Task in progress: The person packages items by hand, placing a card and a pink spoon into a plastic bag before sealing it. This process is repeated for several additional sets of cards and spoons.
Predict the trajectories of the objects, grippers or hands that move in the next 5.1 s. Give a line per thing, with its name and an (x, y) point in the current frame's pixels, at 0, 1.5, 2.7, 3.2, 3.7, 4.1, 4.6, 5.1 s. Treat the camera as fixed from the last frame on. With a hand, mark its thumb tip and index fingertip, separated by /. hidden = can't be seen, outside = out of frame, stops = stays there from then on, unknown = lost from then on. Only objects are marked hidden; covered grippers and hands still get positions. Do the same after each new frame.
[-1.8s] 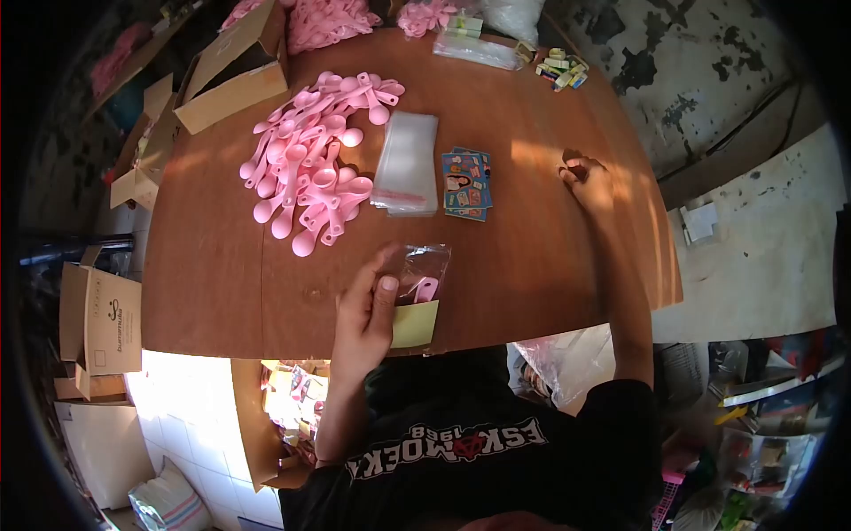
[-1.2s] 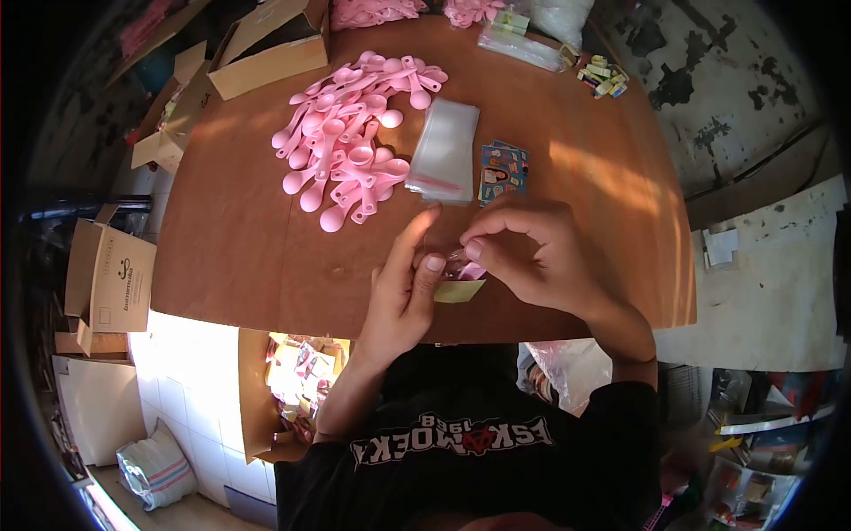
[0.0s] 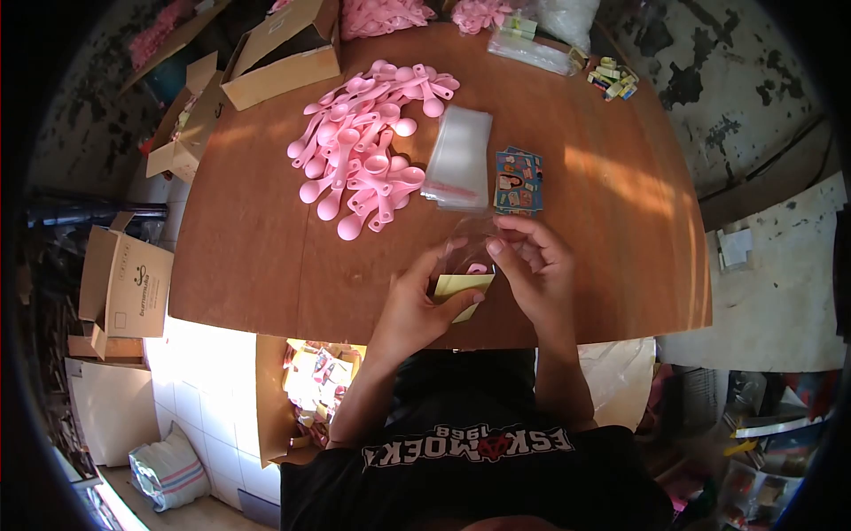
clear packet with yellow card and pink spoon: (463, 284) (474, 272) (457, 282) (453, 307) (448, 306) (437, 301) (343, 384) hidden
left hand: (476, 295)/(460, 241) (448, 254)/(448, 235) (435, 256)/(435, 243) (427, 276)/(438, 265) (418, 271)/(429, 268) (415, 270)/(420, 253) (344, 390)/(336, 366) (382, 389)/(393, 379)
right hand: (495, 240)/(496, 224) (499, 248)/(491, 236) (489, 256)/(484, 239) (493, 282)/(483, 271) (492, 286)/(472, 278) (464, 300)/(461, 272) (470, 219)/(464, 206) (461, 171)/(465, 171)

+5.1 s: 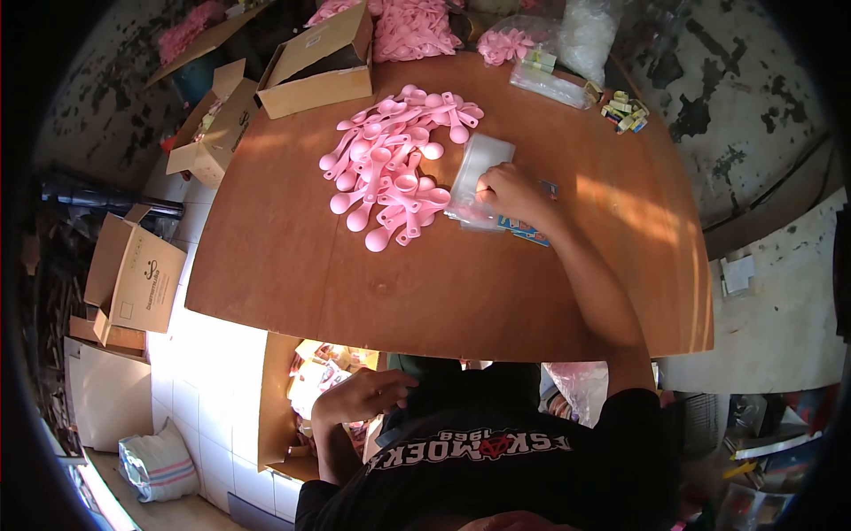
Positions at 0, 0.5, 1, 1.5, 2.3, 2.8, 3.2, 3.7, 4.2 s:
clear plastic bag: (475, 186) (479, 191) (479, 212) (438, 240) (465, 240) (473, 241) (480, 250) (471, 261) (428, 275)
blue picture card with yellow back: (535, 223) (535, 223) (535, 212) (535, 203) (530, 201) (509, 216) (493, 240) (473, 270) (427, 302)
left hand: (398, 393)/(409, 384) (451, 288)/(453, 261) (483, 229)/(485, 199) (433, 235)/(424, 207) (472, 252)/(469, 214) (481, 261)/(476, 207) (487, 264)/(480, 202) (476, 259)/(469, 215) (443, 281)/(433, 237)
right hand: (484, 195)/(487, 195) (492, 181)/(494, 183) (497, 223)/(493, 207) (540, 227)/(540, 206) (576, 186)/(570, 174) (548, 197)/(543, 188) (516, 225)/(521, 218) (497, 262)/(489, 247) (463, 269)/(440, 260)

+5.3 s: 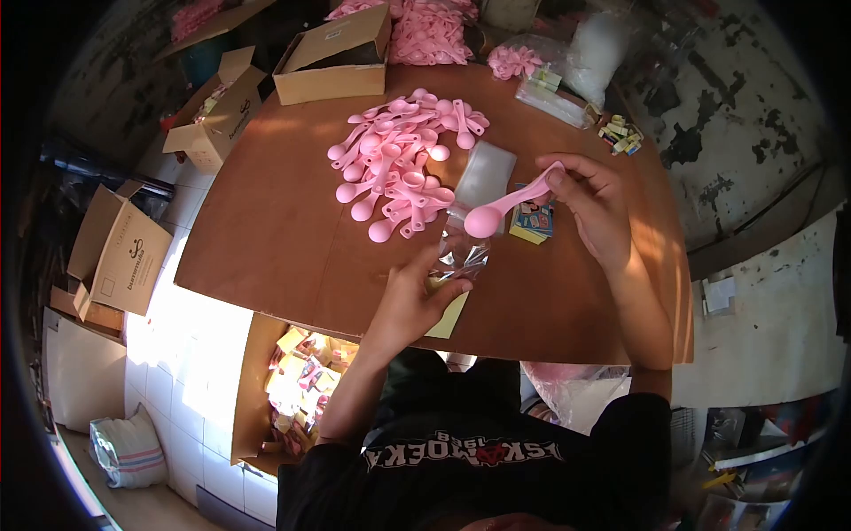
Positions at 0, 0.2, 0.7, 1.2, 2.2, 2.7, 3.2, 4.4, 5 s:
clear plastic bag: (453, 279) (461, 290) (486, 273) (512, 271) (537, 285) (538, 299) (517, 271) (498, 262) (518, 274)
blue picture card with yellow back: (445, 311) (457, 310) (485, 283) hidden hidden (525, 320) (513, 291) (497, 273) (517, 284)
pink plastic spoon: (513, 200) (506, 232) (500, 249) (518, 271) (540, 287) (537, 300) (520, 266) (503, 250) (523, 256)
left hand: (468, 284)/(460, 240) (482, 286)/(474, 243) (488, 248)/(497, 240) (500, 268)/(506, 242) (524, 281)/(534, 257) (519, 285)/(531, 255) (496, 252)/(500, 250) (503, 262)/(496, 227) (507, 239)/(509, 235)
right hand: (552, 173)/(538, 160) (535, 205)/(521, 187) (514, 245)/(514, 233) (533, 252)/(536, 237) (560, 273)/(565, 260) (623, 252)/(622, 251) (618, 209)/(620, 199) (524, 248)/(517, 230) (542, 246)/(535, 234)

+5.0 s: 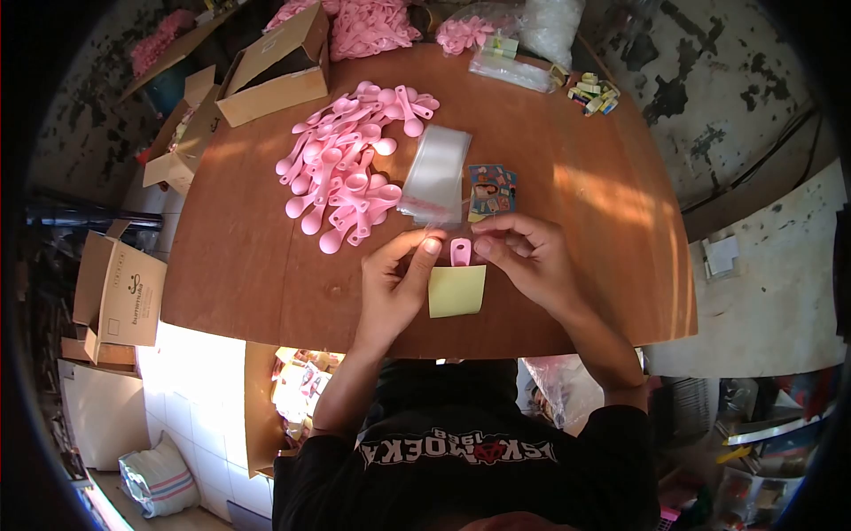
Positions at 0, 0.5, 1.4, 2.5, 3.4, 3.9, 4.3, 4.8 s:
clear plastic bag: (456, 279) (444, 301) (432, 309) hidden hidden hidden hidden hidden
blue picture card with yellow back: (456, 291) (443, 314) (433, 320) hidden hidden hidden hidden hidden
pink plastic spoon: (460, 258) (452, 267) (439, 276) hidden hidden hidden hidden hidden
clear plastic bag: (436, 173) (436, 173) (436, 173) (435, 307) (449, 262) (436, 275) (437, 282) (392, 283)
blue picture card with yellow back: (492, 190) (492, 190) (492, 190) (492, 190) (460, 215) (439, 277) (429, 296) (373, 308)
left hand: (435, 243)/(442, 235) (420, 257)/(428, 240) (420, 293)/(412, 270) (409, 282)/(411, 266) (427, 265)/(428, 238) (437, 275)/(440, 252) (432, 278)/(428, 242) (375, 288)/(355, 252)
right hand: (482, 243)/(474, 230) (476, 253)/(466, 240) (453, 290)/(452, 265) (437, 313)/(439, 306) (498, 206)/(497, 199) (454, 261)/(450, 248) (440, 284)/(427, 274) (400, 118)/(399, 111)

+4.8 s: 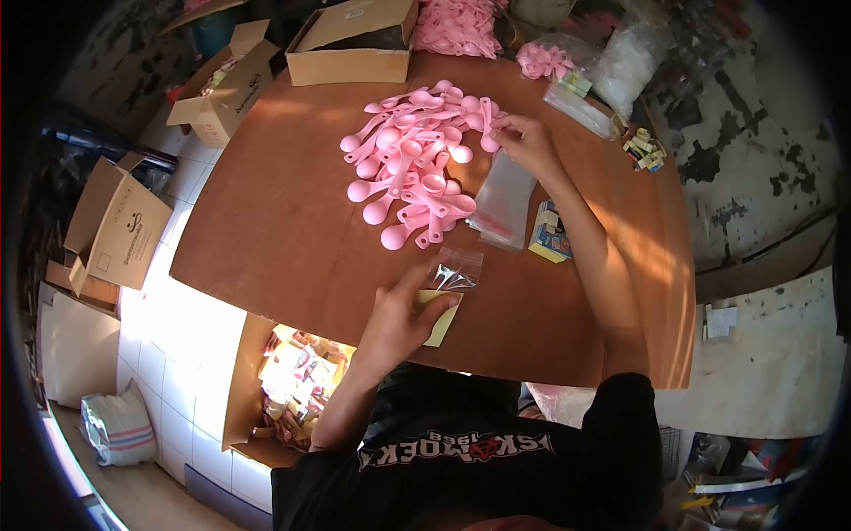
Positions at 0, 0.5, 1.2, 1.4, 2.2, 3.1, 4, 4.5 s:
clear plastic bag: (445, 292) (423, 285) (492, 307) (500, 311) (515, 316) (540, 328) (554, 322) (553, 314)
blue picture card with yellow back: (436, 317) (418, 307) (489, 327) (500, 329) (514, 329) (534, 349) (549, 341) (548, 331)
pink plastic spoon: (489, 127) (498, 118) (519, 259) (524, 281) (522, 310) (548, 325) (561, 319) (559, 309)
left hand: (455, 301)/(442, 260) (435, 288)/(420, 241) (503, 298)/(492, 254) (494, 289)/(498, 264) (510, 306)/(514, 290) (524, 308)/(532, 284) (541, 300)/(548, 278) (540, 293)/(548, 273)
right hand: (492, 133)/(490, 125) (499, 107)/(508, 94) (533, 242)/(540, 212) (531, 270)/(536, 246) (537, 295)/(543, 290) (646, 260)/(649, 251) (651, 245)/(642, 247) (658, 222)/(653, 221)

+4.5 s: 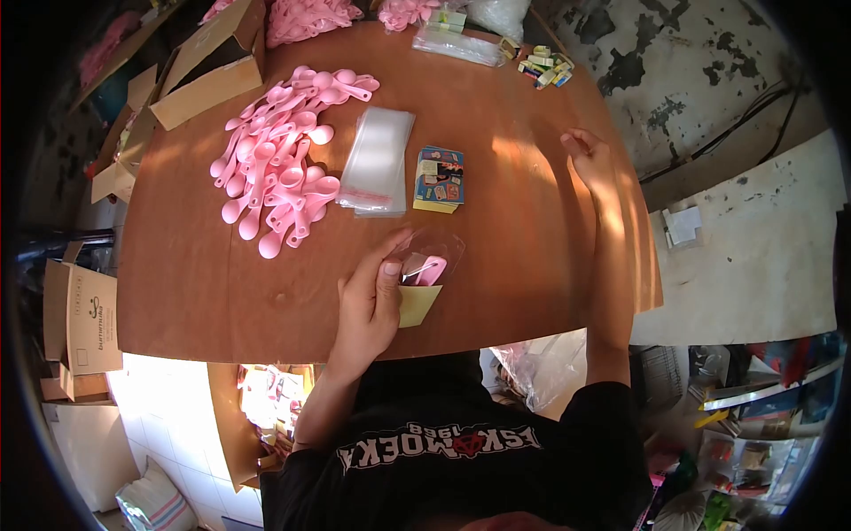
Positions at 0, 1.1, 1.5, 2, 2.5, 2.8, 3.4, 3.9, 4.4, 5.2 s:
clear plastic bag: (423, 281) (393, 270) (385, 289) (390, 291) (394, 306) (390, 305) (263, 414) hidden hidden hidden
blue picture card with yellow back: (416, 305) (393, 287) (386, 307) (390, 304) (395, 309) (391, 309) (263, 415) hidden hidden hidden
pink plastic spoon: (428, 273) (390, 261) (382, 275) (385, 265) (390, 267) (390, 269) hidden hidden hidden hidden
left hand: (396, 263)/(406, 236) (395, 287)/(367, 236) (373, 288)/(365, 248) (362, 261)/(374, 249) (359, 269)/(375, 259) (354, 274)/(368, 270) (264, 413)/(252, 396) (323, 396)/(334, 380) (338, 221)/(345, 181) (362, 224)/(359, 174)
right hand: (567, 134)/(564, 135) (429, 260)/(415, 200) (407, 270)/(398, 261) (417, 257)/(411, 241) (429, 266)/(418, 257) (422, 279)/(411, 268) (401, 229)/(397, 215) (375, 173)/(378, 170) (377, 174)/(379, 173) (389, 171)/(389, 166)

